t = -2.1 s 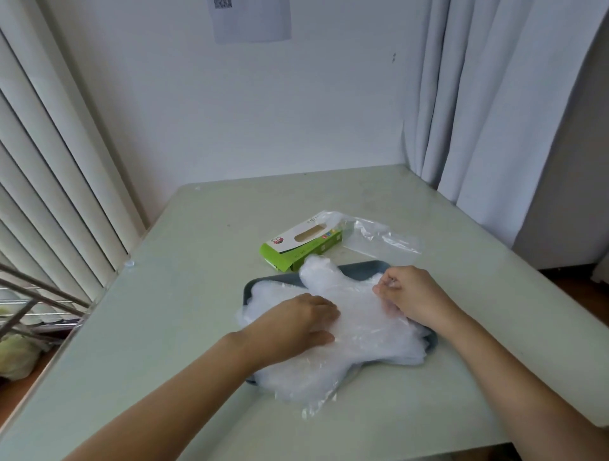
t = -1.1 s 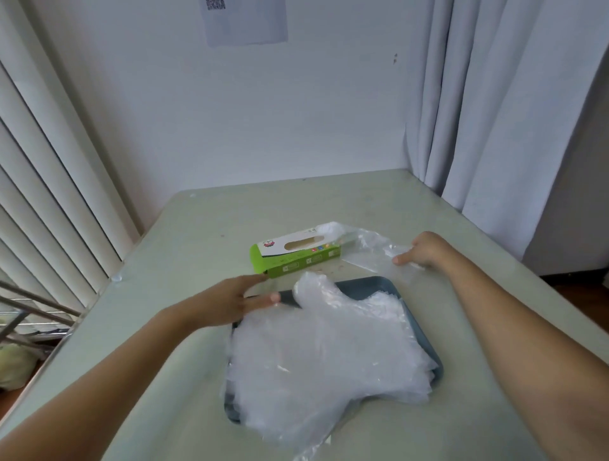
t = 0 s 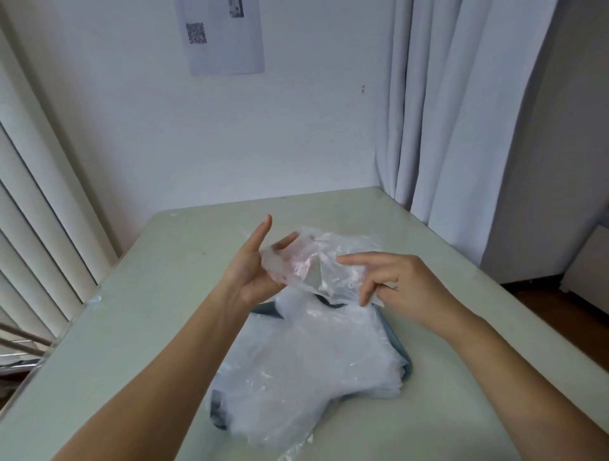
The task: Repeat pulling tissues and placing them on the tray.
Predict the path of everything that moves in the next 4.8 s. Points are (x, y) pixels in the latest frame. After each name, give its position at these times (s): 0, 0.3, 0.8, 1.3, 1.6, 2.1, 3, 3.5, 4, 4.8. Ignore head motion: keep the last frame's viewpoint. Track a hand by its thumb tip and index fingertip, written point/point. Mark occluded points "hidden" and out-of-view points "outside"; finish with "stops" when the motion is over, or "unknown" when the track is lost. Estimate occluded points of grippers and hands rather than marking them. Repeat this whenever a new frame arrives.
clear plastic glove: (322, 266) (322, 275) (286, 300) (346, 336) (336, 304) (318, 332) (306, 339) (306, 353) (312, 355) (300, 352)
left hand: (274, 218)/(308, 236) (282, 254)/(301, 264) (269, 295)/(271, 299) (312, 331)/(318, 299) (275, 319)/(266, 326) (263, 305)/(259, 308) (260, 330)/(256, 329) (266, 345)/(256, 342) (295, 367)/(305, 354) (304, 416)/(313, 387)
right hand: (377, 290)/(364, 305) (393, 300)/(381, 322) (368, 307)/(361, 298) (330, 232)/(378, 277) (385, 208)/(373, 247) (374, 292)/(366, 311) (371, 357)/(360, 357) (361, 364)/(365, 367) (368, 319)/(369, 334) (310, 376)/(285, 354)

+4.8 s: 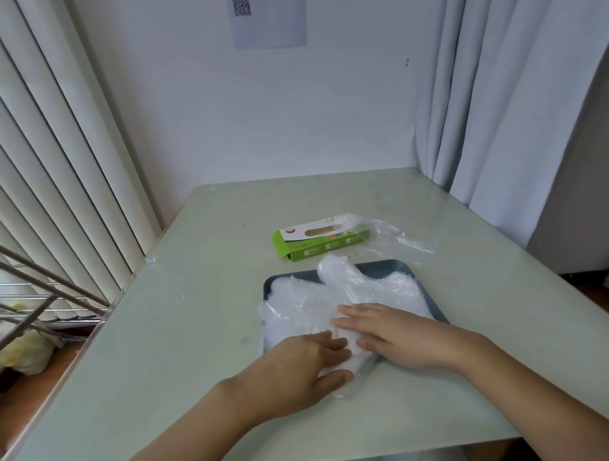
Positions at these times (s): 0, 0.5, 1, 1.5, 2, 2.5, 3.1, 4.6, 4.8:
clear plastic glove: (393, 239) (393, 239) (393, 239) (393, 239) (393, 239) (393, 239) (401, 237) (351, 290) (353, 309)
left hand: (353, 367)/(358, 346) (350, 372)/(355, 344) (349, 370)/(357, 345) (339, 359)/(350, 344) (350, 362)/(346, 350) (361, 276)/(363, 258) (347, 248)/(341, 238) (330, 277)/(326, 281) (333, 283)/(327, 284)
right hand: (354, 337)/(330, 316) (350, 283)/(337, 263) (364, 325)/(346, 320) (380, 256)/(377, 224) (344, 347)/(340, 278) (353, 308)/(344, 281) (426, 244)/(433, 249) (377, 259)/(382, 276) (396, 288)/(402, 302)

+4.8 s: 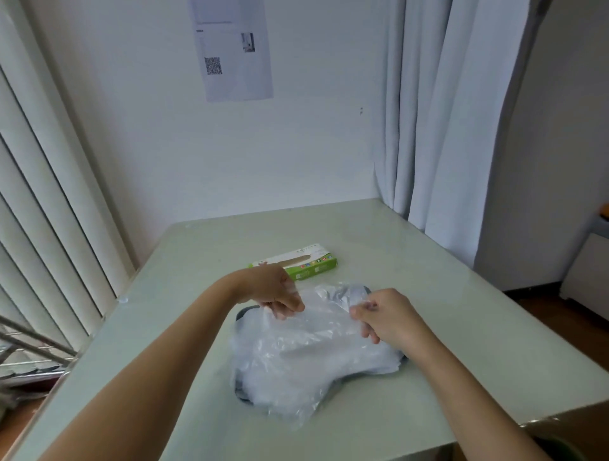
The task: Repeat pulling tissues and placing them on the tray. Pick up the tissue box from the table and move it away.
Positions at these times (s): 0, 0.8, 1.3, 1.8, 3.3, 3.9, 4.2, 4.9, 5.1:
green and white cardboard box: (294, 264) (294, 264) (294, 264) (294, 264) (294, 264) (294, 264) (294, 266) (312, 243) (348, 229)
clear plastic glove: (312, 333) (334, 340) (330, 345) (315, 339) (316, 344) stops
left hand: (299, 311)/(293, 312) (333, 346)/(333, 326) (330, 335)/(332, 321) (339, 379)/(318, 381) (301, 418)/(284, 335) (247, 290)/(239, 288) (275, 282)/(254, 256) (308, 266)/(283, 257) (345, 262)/(308, 236)
right hand: (355, 311)/(360, 323) (395, 320)/(393, 324) (355, 321)/(334, 326) (344, 330)/(333, 334) (375, 413)/(359, 332) (338, 276)/(341, 261) (341, 274)/(356, 267) (344, 257)/(365, 248) (364, 236)/(372, 237)

